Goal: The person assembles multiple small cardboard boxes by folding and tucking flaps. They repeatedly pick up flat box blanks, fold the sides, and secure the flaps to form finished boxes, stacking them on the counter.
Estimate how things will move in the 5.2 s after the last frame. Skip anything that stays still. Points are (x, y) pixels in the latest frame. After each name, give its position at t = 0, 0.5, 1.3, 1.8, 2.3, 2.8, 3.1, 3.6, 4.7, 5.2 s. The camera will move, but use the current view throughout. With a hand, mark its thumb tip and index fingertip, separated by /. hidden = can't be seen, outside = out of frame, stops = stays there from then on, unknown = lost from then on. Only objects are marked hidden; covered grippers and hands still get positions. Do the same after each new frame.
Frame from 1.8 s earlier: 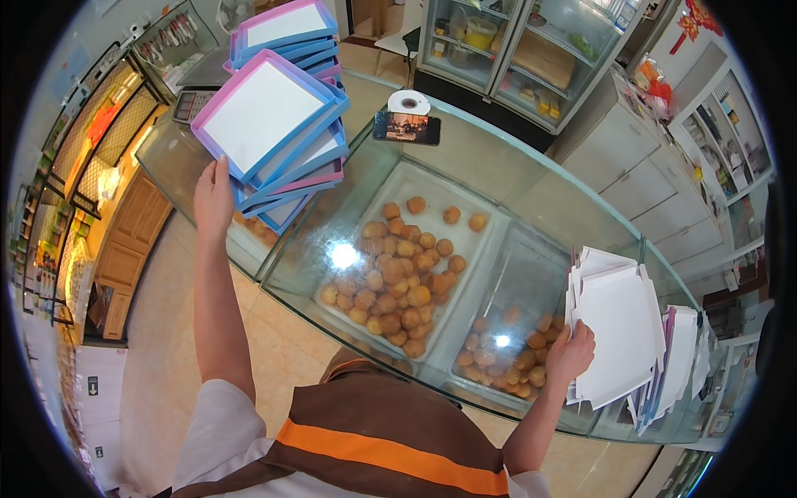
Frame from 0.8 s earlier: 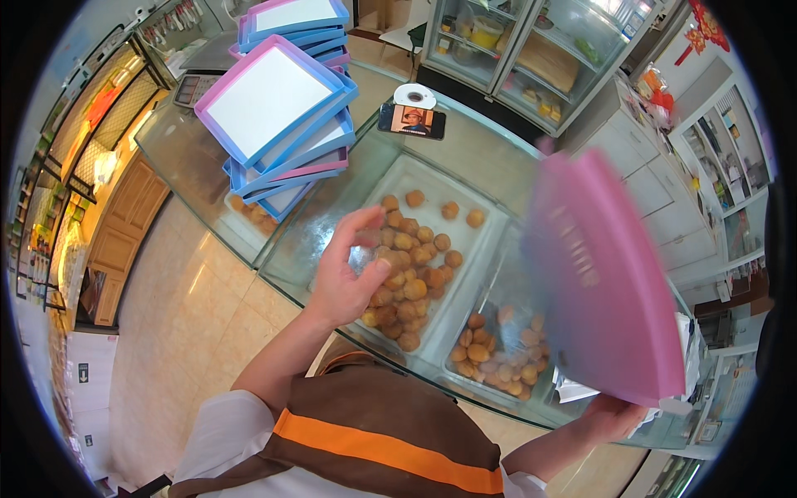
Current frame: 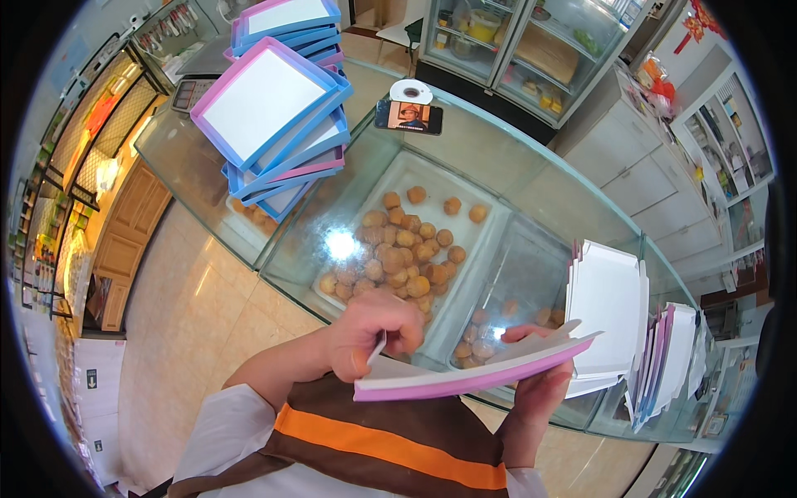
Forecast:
pink and blue cardboard box: (467, 371) (475, 363) (477, 336) (473, 332) (493, 293) (442, 281) (446, 276) (451, 259) (488, 306) (456, 334)
left hand: (378, 362)/(407, 334) (376, 352)/(416, 284) (376, 294)/(381, 282) (375, 295)/(388, 280) (380, 265)/(393, 265) (366, 325)/(376, 324) (370, 323)/(381, 322) (441, 341)/(439, 338) (396, 276)/(412, 301) (373, 295)/(396, 268)
right hand: (575, 377)/(537, 331) (598, 384)/(546, 365) (582, 358)/(565, 348) (578, 367)/(553, 358) (617, 315)/(589, 319) (471, 366)/(467, 357) (477, 349)/(469, 323) (473, 347)/(464, 318) (607, 318)/(589, 287) (570, 333)/(541, 308)

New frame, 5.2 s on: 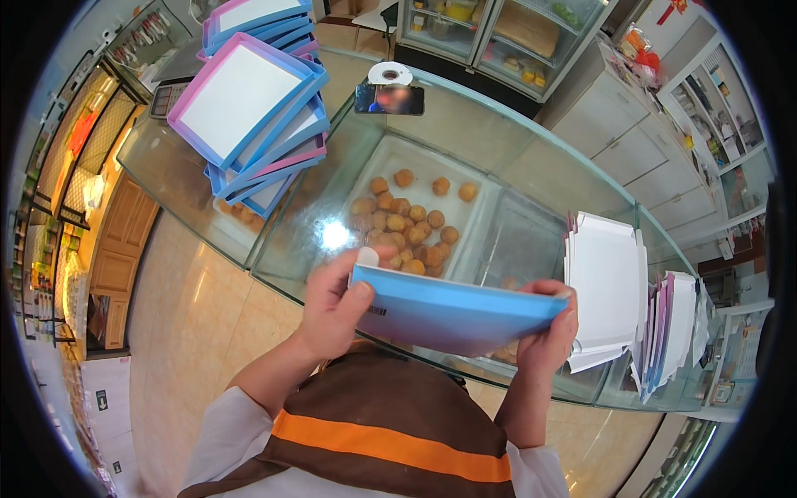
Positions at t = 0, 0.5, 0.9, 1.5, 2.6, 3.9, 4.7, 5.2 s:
pink and blue cardboard box: (455, 317) (457, 327) (456, 323) (448, 318) (459, 292) (440, 264) (464, 256) (446, 261)
left hand: (364, 285)/(386, 254) (365, 297)/(355, 280) (368, 285)/(358, 279) (373, 280)/(373, 274) (358, 245)/(365, 244) (395, 324)/(393, 318) (455, 331)/(457, 327) (374, 281)/(368, 257)
right hand: (572, 307)/(540, 284) (557, 318)/(547, 312) (549, 315)/(541, 317) (545, 310)/(539, 306) (540, 288)/(528, 280) (483, 336)/(462, 304) (473, 340)/(482, 332) (469, 344)/(474, 339)

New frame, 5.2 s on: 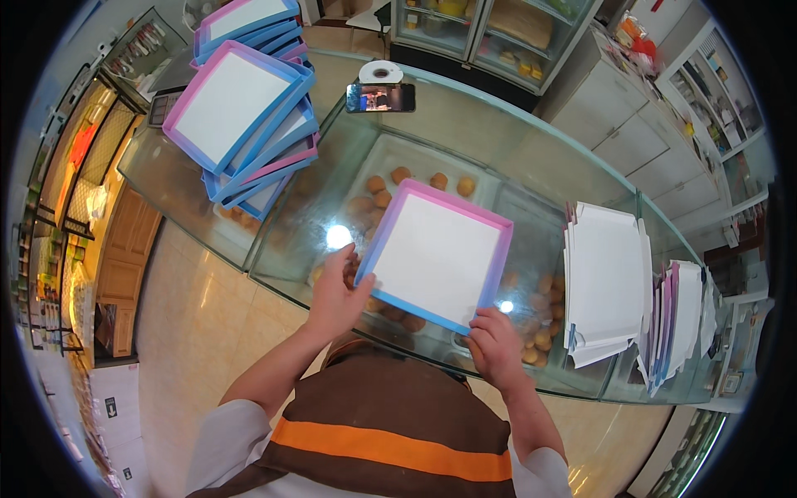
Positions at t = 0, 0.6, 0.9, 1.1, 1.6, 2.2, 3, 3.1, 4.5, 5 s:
pink and blue cardboard box: (436, 255) (416, 284) (301, 296) (194, 298) (158, 217) (171, 168) stops
left hand: (370, 279)/(363, 255) (329, 303)/(336, 291) (252, 348)/(263, 348) (204, 360)/(211, 357) (171, 249)/(167, 252) (225, 316)/(232, 317) (288, 396)/(298, 399) (289, 395)/(299, 397) (229, 358)/(232, 365) (284, 322)/(284, 319)
right hand: (468, 340)/(473, 335) (463, 340)/(477, 307) (428, 349)/(430, 325) (419, 347)/(417, 331) (374, 321)/(375, 312) (232, 297)/(230, 289) (173, 198)/(175, 192) (174, 197)/(176, 191) (216, 330)/(211, 307) (334, 384)/(351, 369)

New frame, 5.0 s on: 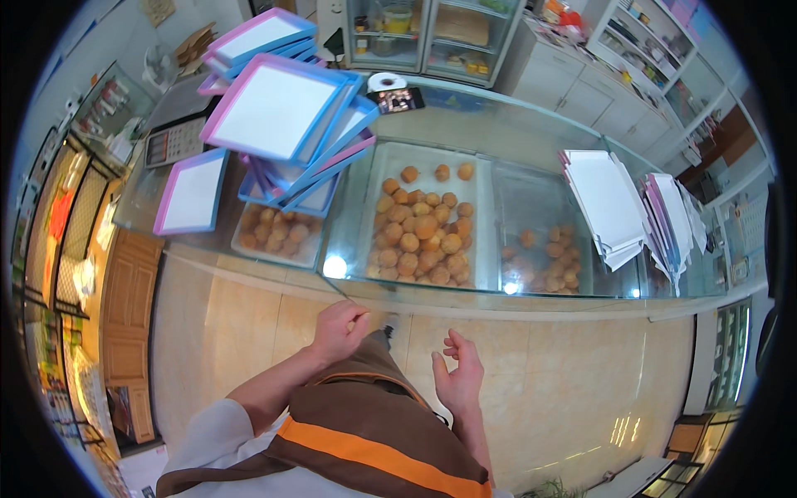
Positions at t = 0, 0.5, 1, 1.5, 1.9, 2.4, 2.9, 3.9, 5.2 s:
pink and blue cardboard box: (605, 203) (605, 203) (605, 203) (608, 199) (604, 200) (607, 198) (616, 193) (614, 191) (559, 160)
left hand: (366, 317)/(364, 315) (475, 282)/(471, 239) (481, 269)/(473, 231) (485, 265)/(477, 230) (488, 264)/(477, 230) (487, 265)/(478, 229) (486, 263)/(478, 230) (485, 264)/(475, 230) (492, 165)/(455, 126)
right hand: (436, 356)/(452, 332) (518, 294)/(535, 274) (583, 204)/(588, 204) (580, 203)/(583, 206) (588, 218)/(585, 212) (594, 218)/(589, 211) (623, 203)/(623, 198) (610, 207)/(620, 220) (642, 206)/(632, 191)

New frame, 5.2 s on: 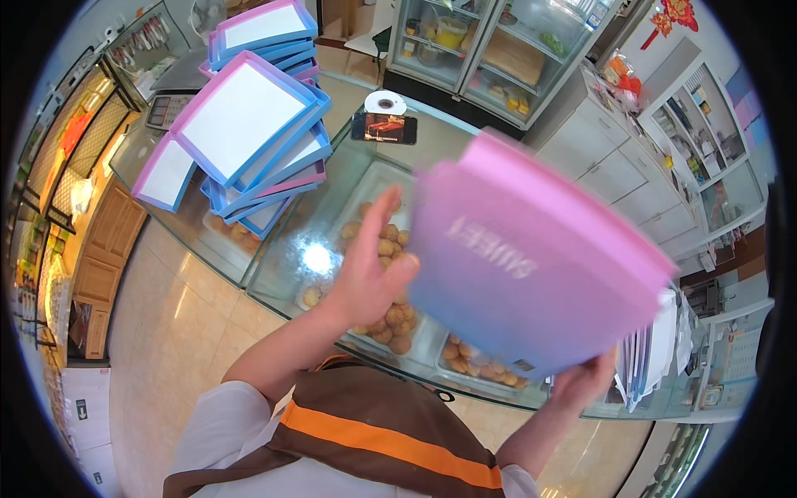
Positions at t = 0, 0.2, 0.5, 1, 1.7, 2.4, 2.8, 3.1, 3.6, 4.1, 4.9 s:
pink and blue cardboard box: (536, 255) (471, 284) (468, 313) (466, 332) (465, 325) (463, 321) (466, 315) (472, 309) (472, 303) (466, 300) (432, 286)
left hand: (417, 257)/(398, 192) (383, 246)/(390, 209) (376, 276)/(400, 270) (385, 310)/(399, 267) (372, 278)/(369, 273) (369, 276)/(371, 258) (371, 271)/(382, 260) (373, 266)/(387, 255) (372, 263)/(387, 257) (368, 265)/(382, 266) (363, 277)/(359, 282)
right hand: (609, 346)/(606, 323) (553, 325)/(550, 306) (555, 345)/(547, 315) (576, 352)/(540, 320) (561, 354)/(546, 355) (561, 349)/(553, 328) (575, 338)/(552, 330) (587, 328)/(561, 324) (577, 321)/(556, 316) (572, 313)/(552, 308) (500, 348)/(497, 348)

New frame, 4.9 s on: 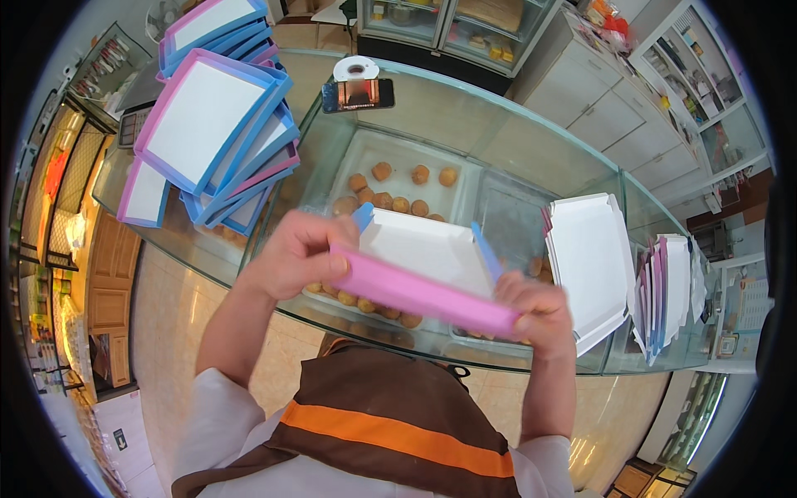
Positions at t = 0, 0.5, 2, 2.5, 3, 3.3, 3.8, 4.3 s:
pink and blue cardboard box: (426, 268) (421, 260) (443, 250) (412, 235) (413, 232) (407, 232) (444, 238) (449, 264)
left hand: (345, 271)/(344, 275) (360, 315)/(360, 313) (381, 320)/(376, 315) (383, 318)/(388, 305) (427, 329)/(424, 317) (428, 332)/(418, 324) (389, 299)/(381, 290) (344, 257)/(365, 222)
right hand: (510, 326)/(507, 325) (453, 337)/(443, 320) (408, 324)/(407, 322) (465, 314)/(454, 301) (443, 323)/(440, 313) (434, 332)/(437, 319) (492, 303)/(533, 267) (571, 283)/(544, 259)

